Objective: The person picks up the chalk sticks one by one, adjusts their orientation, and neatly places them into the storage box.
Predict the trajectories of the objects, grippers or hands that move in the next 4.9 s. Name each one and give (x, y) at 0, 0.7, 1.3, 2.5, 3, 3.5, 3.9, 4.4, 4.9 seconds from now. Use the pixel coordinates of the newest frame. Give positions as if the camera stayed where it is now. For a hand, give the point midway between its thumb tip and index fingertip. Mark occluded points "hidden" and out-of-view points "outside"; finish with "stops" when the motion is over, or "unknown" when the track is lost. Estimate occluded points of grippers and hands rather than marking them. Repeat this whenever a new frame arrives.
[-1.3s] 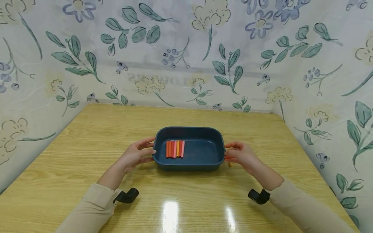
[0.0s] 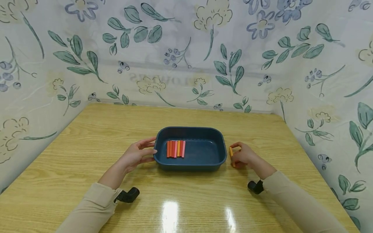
yellow-orange chalk stick: (232, 155) (230, 145) (225, 137) (197, 133) (188, 135) (187, 142) (187, 146) (186, 148) (186, 149)
right hand: (220, 153) (220, 142) (214, 134) (186, 131) (177, 137) (178, 143) (179, 146) (178, 143) (176, 137)

